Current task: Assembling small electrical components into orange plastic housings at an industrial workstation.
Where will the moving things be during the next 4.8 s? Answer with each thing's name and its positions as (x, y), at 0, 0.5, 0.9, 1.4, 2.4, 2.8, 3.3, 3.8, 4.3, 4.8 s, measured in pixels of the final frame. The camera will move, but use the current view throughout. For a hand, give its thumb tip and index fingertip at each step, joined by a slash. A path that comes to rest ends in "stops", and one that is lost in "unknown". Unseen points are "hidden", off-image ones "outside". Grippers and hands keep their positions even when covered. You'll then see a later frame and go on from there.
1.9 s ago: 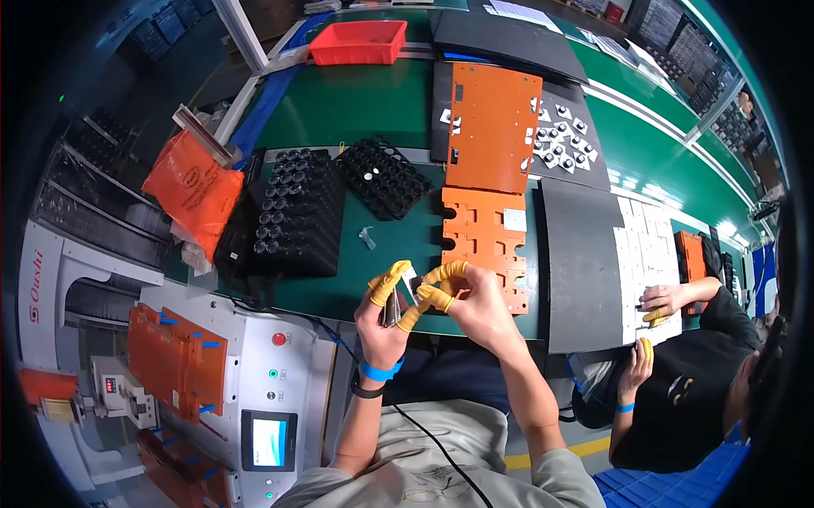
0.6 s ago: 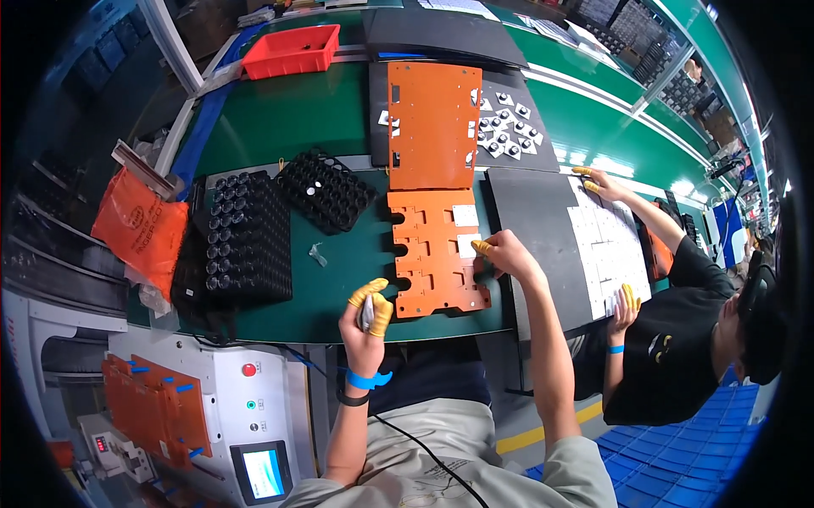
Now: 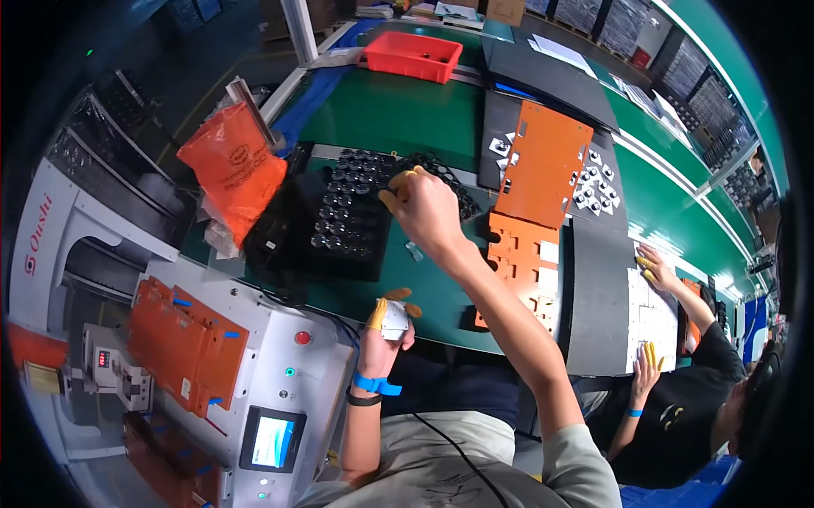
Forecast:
small white square circuit plate: (396, 316) (401, 307) (424, 305) (437, 311) (458, 317) (462, 318) (488, 324) (547, 308) stops
stack of white circuit plates: (393, 326) (399, 325) (403, 312) (414, 322) (439, 326) (444, 326) (472, 338) (466, 321) (460, 320) (417, 317)
small round black lens: hidden (398, 229) (440, 303) (443, 311) (464, 319) (467, 319) hidden hidden hidden hidden
left hand: (376, 300)/(406, 295) (382, 300)/(409, 287) (423, 315)/(426, 281) (449, 325)/(431, 286) (474, 336)/(455, 297) (479, 335)/(463, 298) (494, 336)/(502, 305) (487, 320)/(484, 296) (483, 317)/(480, 297) (417, 304)/(431, 291)
right hand: (383, 196)/(396, 189) (397, 239)/(410, 222) (446, 311)/(443, 299) (446, 318)/(449, 310) (471, 325)/(475, 319) (477, 326)/(479, 318) (495, 327)/(495, 324) (557, 307)/(558, 313) (547, 313)/(545, 317) (528, 291)/(551, 302)

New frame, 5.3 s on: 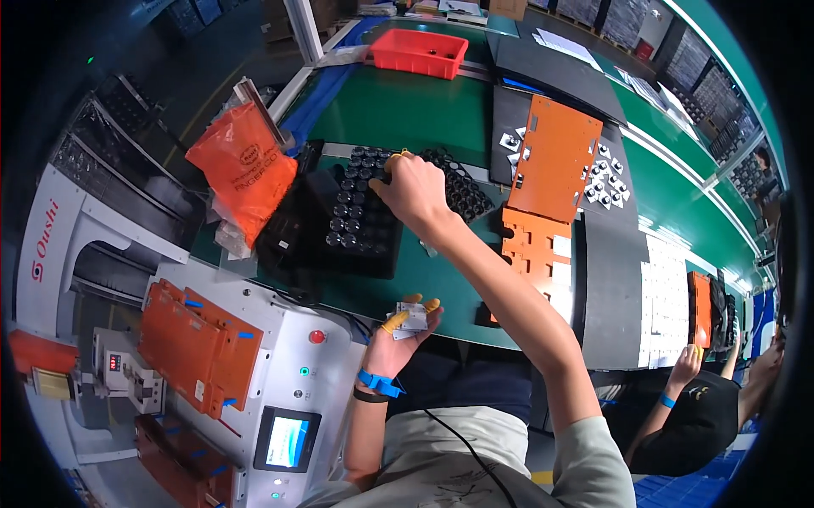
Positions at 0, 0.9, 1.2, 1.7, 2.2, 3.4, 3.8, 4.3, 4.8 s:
small white square circuit plate: (411, 312) (444, 300) (458, 300) (471, 309) (478, 320) (529, 297) (507, 233) (513, 232) (517, 232)
stack of white circuit plates: (407, 325) (432, 322) (442, 326) (441, 332) (439, 338) (484, 307) (462, 314) (437, 321) (415, 328)
small round black lens: hidden (455, 311) (458, 305) (465, 313) (467, 325) (515, 294) hidden hidden hidden
left hand: (401, 306)/(419, 295) (423, 300)/(448, 289) (437, 306)/(453, 290) (463, 331)/(454, 295) (470, 343)/(454, 306) (513, 301)/(506, 287) (493, 233)/(480, 232) (499, 232)/(485, 232) (406, 309)/(423, 314)
right hand: (377, 182)/(393, 174) (460, 314)/(460, 309) (468, 310)/(465, 307) (472, 318)/(474, 307) (474, 333)/(477, 313) (521, 314)/(523, 291) (542, 315)/(553, 287) (533, 332)/(542, 307) (413, 211)/(420, 194)

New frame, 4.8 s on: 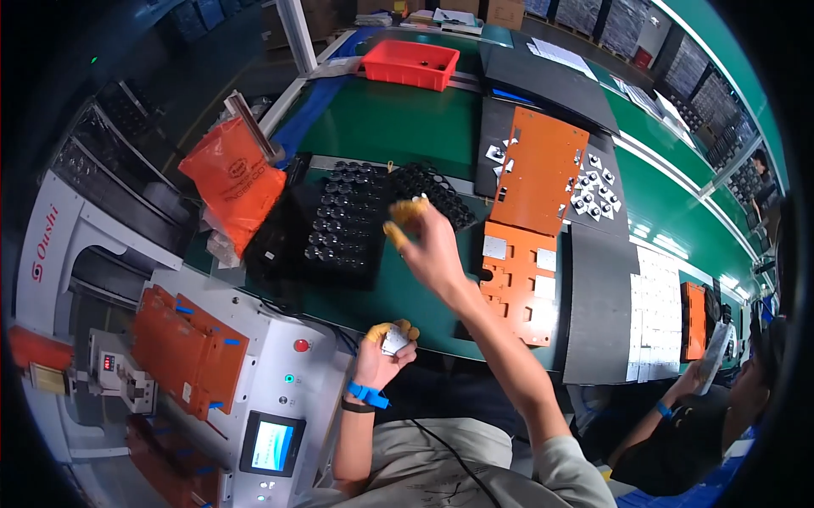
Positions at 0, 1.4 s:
stack of white circuit plates: (394, 340) (420, 338)
left hand: (386, 322)/(402, 327) (433, 338)/(434, 302)
right hand: (389, 227)/(396, 210) (446, 333)/(449, 322)

